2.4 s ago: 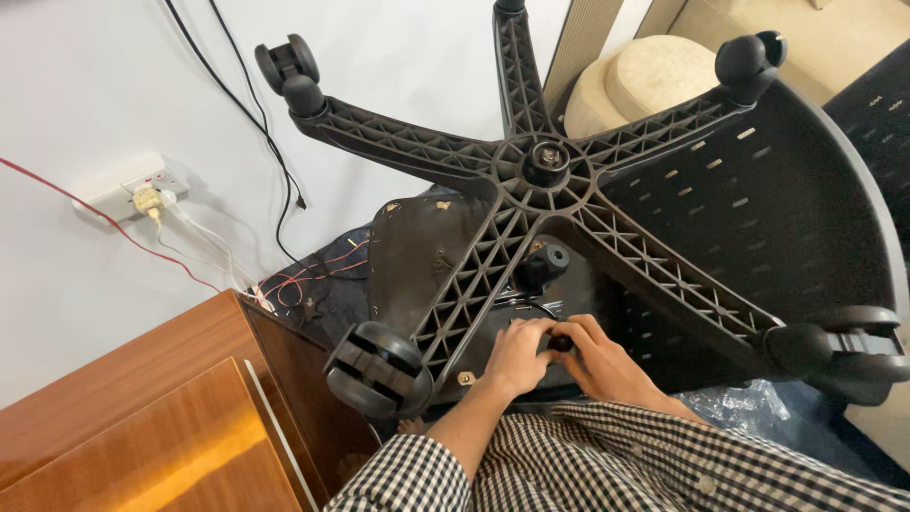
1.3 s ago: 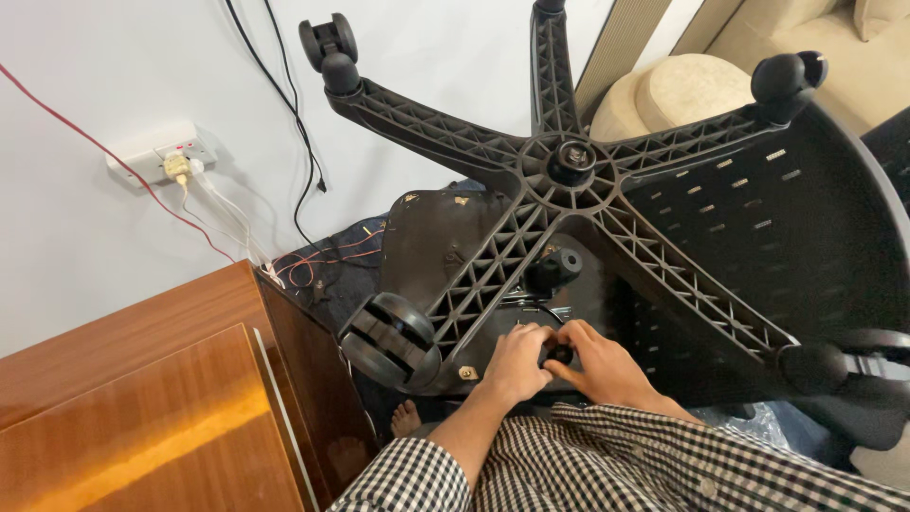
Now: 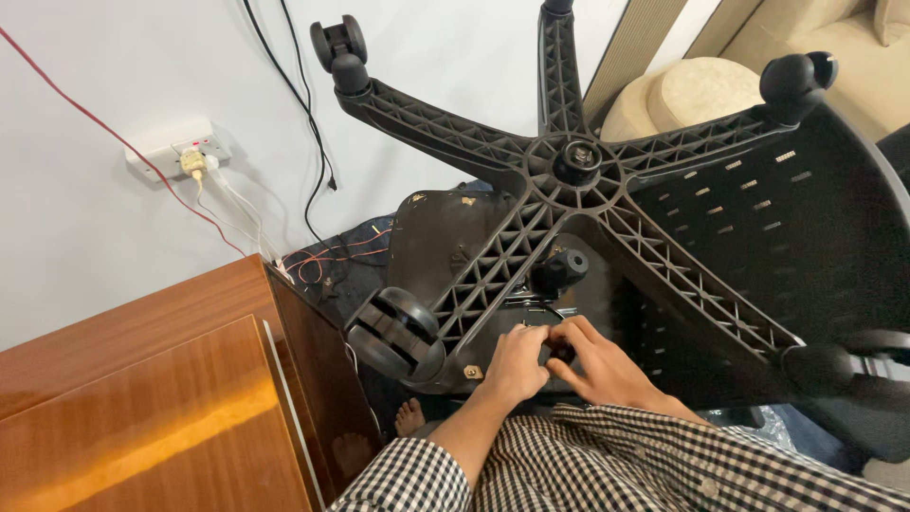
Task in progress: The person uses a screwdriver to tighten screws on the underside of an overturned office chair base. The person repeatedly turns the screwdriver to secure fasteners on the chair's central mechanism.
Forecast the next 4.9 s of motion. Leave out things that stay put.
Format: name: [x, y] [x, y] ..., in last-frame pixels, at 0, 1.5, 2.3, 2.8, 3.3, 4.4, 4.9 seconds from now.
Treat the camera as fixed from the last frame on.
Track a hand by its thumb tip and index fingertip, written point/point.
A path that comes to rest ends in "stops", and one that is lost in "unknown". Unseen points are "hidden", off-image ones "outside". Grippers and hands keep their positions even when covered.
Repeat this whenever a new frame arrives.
right hand: [553, 363]/[555, 339] [544, 363]/[560, 340] [548, 358]/[561, 333] [554, 367]/[554, 337] [560, 364]/[553, 336] [561, 368]/[556, 335] [559, 362]/[574, 340]

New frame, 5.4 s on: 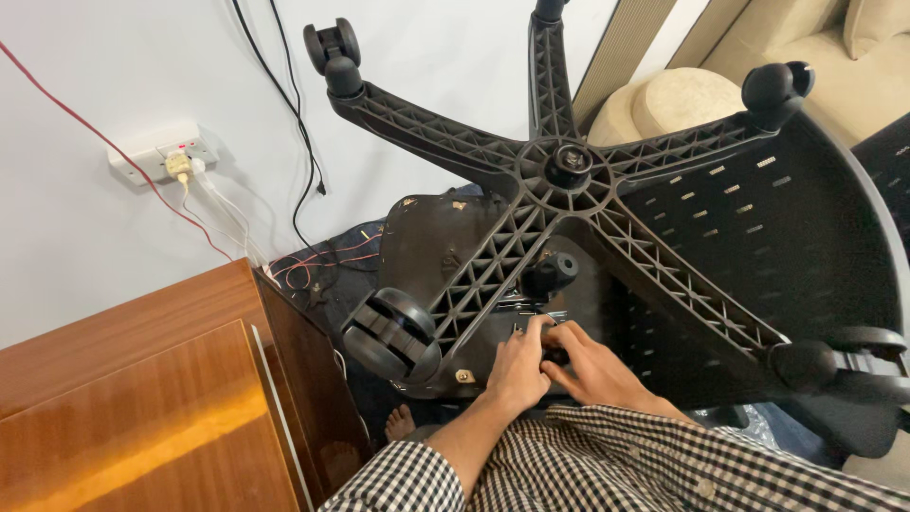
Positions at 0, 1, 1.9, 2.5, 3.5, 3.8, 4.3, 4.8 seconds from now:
left hand: [548, 373]/[548, 319] [550, 377]/[546, 331] [540, 367]/[545, 336] [546, 371]/[546, 339] stops

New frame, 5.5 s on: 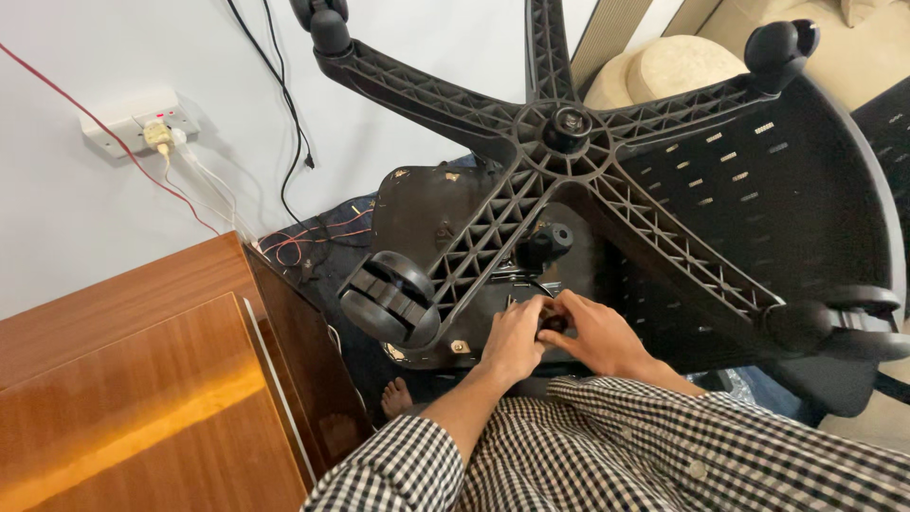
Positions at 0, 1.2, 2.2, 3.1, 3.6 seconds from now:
right hand: [545, 336]/[561, 313] [549, 341]/[557, 313] [551, 341]/[542, 310] [545, 336]/[554, 313] [544, 337]/[552, 313]

